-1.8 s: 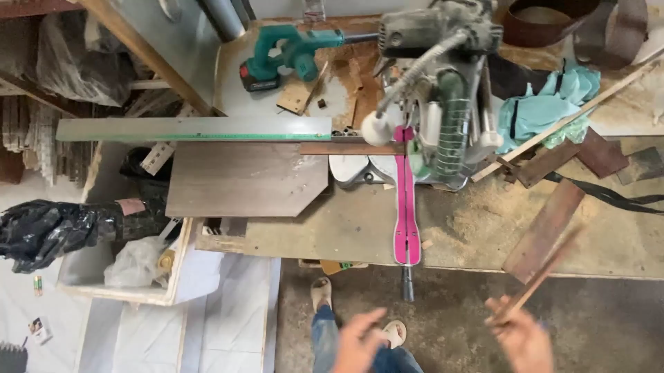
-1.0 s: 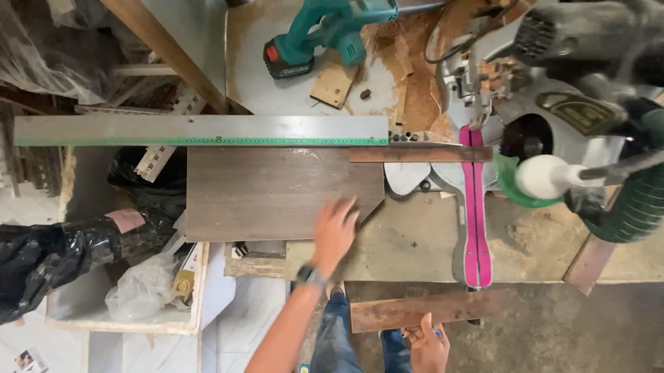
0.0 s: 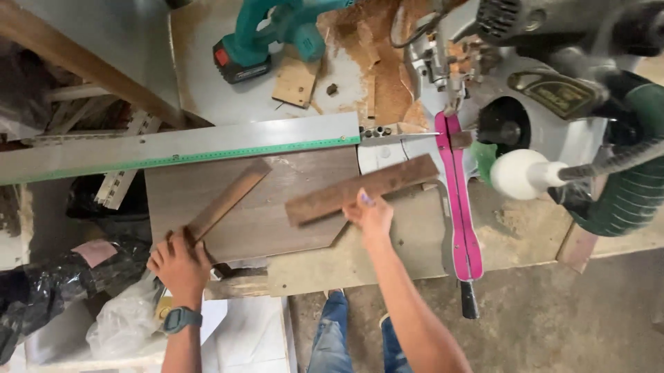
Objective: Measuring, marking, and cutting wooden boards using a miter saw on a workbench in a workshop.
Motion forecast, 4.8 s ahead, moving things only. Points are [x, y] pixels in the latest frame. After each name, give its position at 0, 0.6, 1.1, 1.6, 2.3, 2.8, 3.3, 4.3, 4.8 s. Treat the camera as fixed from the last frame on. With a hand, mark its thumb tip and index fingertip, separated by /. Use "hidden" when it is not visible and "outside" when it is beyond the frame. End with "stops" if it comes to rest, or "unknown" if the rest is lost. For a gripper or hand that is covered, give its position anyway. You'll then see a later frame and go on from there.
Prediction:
narrow brown wooden strip: [220, 207] [205, 214] stops
dark brown wooden board: [361, 191] [366, 167] [361, 159] [363, 155] [362, 161] [362, 158] [369, 168] [377, 151] [380, 151]
blue and white pen: [366, 198] [366, 174] [469, 213] [447, 150] [521, 277] [494, 290] outside [579, 244] [541, 222]
miter saw head with green handle: [565, 104] [565, 104] [565, 104] [565, 104] [565, 104] [565, 104] [565, 104] [558, 117] [545, 130]
left hand: [202, 239]/[183, 232] [335, 197]/[325, 164] [334, 176]/[302, 152] [330, 173]/[293, 147] [311, 156]/[293, 174] [302, 172]/[299, 162] [335, 189]/[312, 158] [357, 166]/[319, 151] [358, 169]/[321, 153]
right hand: [361, 192]/[360, 195] [362, 176]/[356, 185] [476, 202]/[493, 200] [495, 174]/[511, 174] [510, 265]/[520, 263] [487, 278]/[492, 270] outside [563, 157]/[630, 109] [523, 204]/[574, 168]

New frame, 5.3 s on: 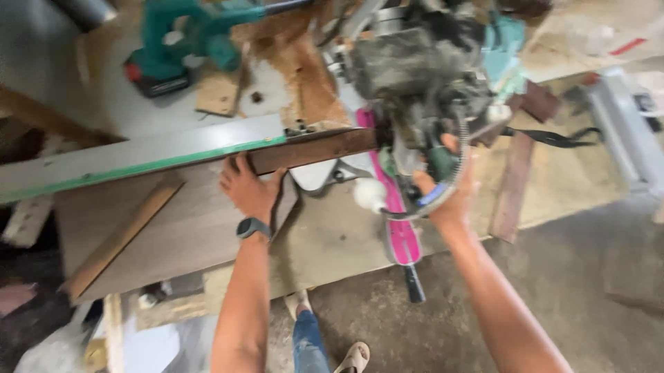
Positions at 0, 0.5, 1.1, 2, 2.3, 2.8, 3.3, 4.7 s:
dark brown wooden board: [306, 151] [308, 152] [312, 168] [318, 197] [296, 212] [325, 157] [323, 146] [320, 147]
blue and white pen: [433, 195] [469, 105] [461, 52] [488, 28] [466, 44] [489, 47] hidden [383, 187]
miter saw head with green handle: [420, 104] [439, 90] [439, 71] [446, 64] [433, 72] [443, 67] stops
left hand: [283, 175]/[242, 153] [250, 182]/[224, 160] [279, 207]/[246, 185] [279, 229]/[282, 229] [250, 251]/[257, 233] [281, 180]/[256, 160] [280, 167]/[261, 159] [273, 169]/[261, 163]
right hand: [422, 171]/[454, 138] [443, 115]/[472, 80] [459, 111]/[472, 43] [462, 93]/[466, 91] [448, 108]/[471, 52] [461, 99]/[482, 42] [424, 128]/[433, 113] [377, 199]/[396, 170]

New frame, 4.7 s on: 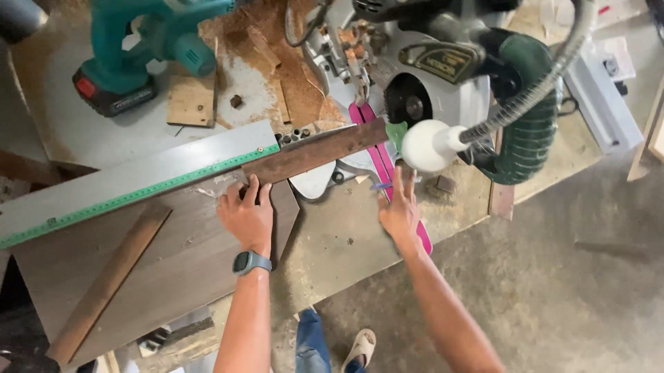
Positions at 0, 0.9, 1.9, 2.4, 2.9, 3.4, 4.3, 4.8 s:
blue and white pen: [386, 186] [331, 232] stops
miter saw head with green handle: [462, 67] [462, 67] [462, 67] [462, 67] [462, 67] [462, 67] [444, 112] [426, 111]
left hand: [267, 183]/[254, 178] [266, 180]/[250, 176] [263, 182]/[249, 174] [284, 183]/[263, 168] [287, 172]/[260, 159] stops
right hand: [381, 199]/[397, 167] [382, 148]/[399, 140] [379, 139]/[392, 130] [375, 134]/[402, 144] [505, 186]/[508, 174] [553, 62]/[604, 85] [496, 171]/[485, 154] [475, 182]/[473, 160]

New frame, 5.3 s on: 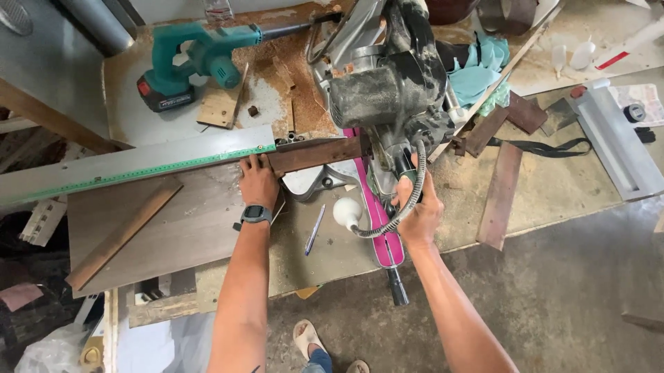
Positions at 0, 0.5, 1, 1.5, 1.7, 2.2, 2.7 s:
miter saw head with green handle: [392, 122] [387, 121] [383, 113] [384, 83] [385, 70] [387, 64] [386, 64]
left hand: [280, 173]/[262, 157] [283, 174]/[262, 157] [281, 173]/[261, 156] [276, 173]/[262, 155] [271, 177]/[267, 157] [271, 188]/[261, 162] [274, 188]/[265, 166]
right hand: [405, 179]/[412, 158] [394, 177]/[401, 162] [397, 167]/[403, 150] [395, 104]/[399, 93] [416, 63]/[417, 54] [419, 46]/[418, 41] [418, 53]/[416, 48]

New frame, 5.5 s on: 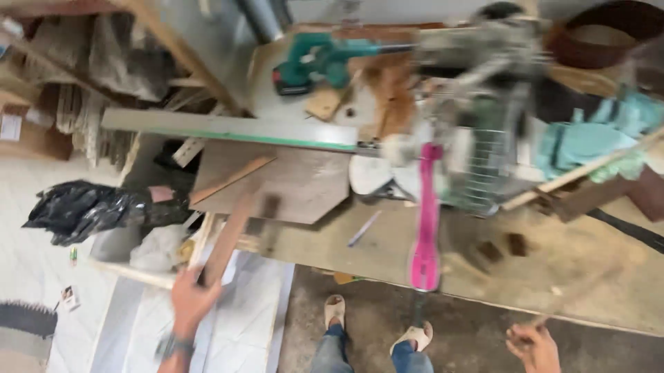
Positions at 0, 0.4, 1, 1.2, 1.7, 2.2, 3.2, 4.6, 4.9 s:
dark brown wooden board: [230, 236] [239, 197] [228, 198] stops
wide reddish-brown wooden board: [576, 295] [477, 261] [344, 214] [331, 211] [331, 207] [314, 228] [372, 189] [374, 171] [373, 170]
left hand: [218, 285]/[206, 271] [210, 229]/[203, 208] [316, 251]/[317, 245] [300, 233]/[307, 230] [299, 221]/[307, 217] [293, 216]/[299, 199] [308, 224]/[303, 202] [315, 186]/[313, 184] [318, 187]/[309, 179]

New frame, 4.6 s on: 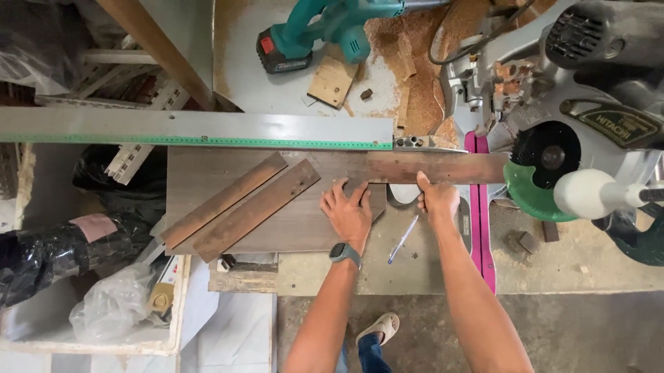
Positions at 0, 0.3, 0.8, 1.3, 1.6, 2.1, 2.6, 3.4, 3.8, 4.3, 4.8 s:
wide reddish-brown wooden board: [441, 168] [441, 167] [435, 167] [432, 168] [428, 168] [423, 166] [409, 192] [394, 239] [403, 205] [413, 163] [416, 164]
left hand: [367, 187]/[363, 184] [369, 187]/[359, 178] [371, 187]/[360, 175] [374, 182]/[364, 164] [392, 184]/[388, 158] [383, 179]/[377, 158] [352, 182]/[348, 167] [385, 198]/[371, 170] [372, 218]/[379, 179] [389, 180]/[371, 154] [394, 181]/[377, 159]
right hand: [421, 175]/[421, 194] [426, 173]/[423, 191] [434, 178]/[432, 187] [426, 177]/[427, 188] [436, 185]/[445, 191] [483, 187]/[469, 193] [480, 214]/[481, 216] [386, 252]/[388, 237] [408, 195]/[403, 187] [534, 301]/[537, 295] outside

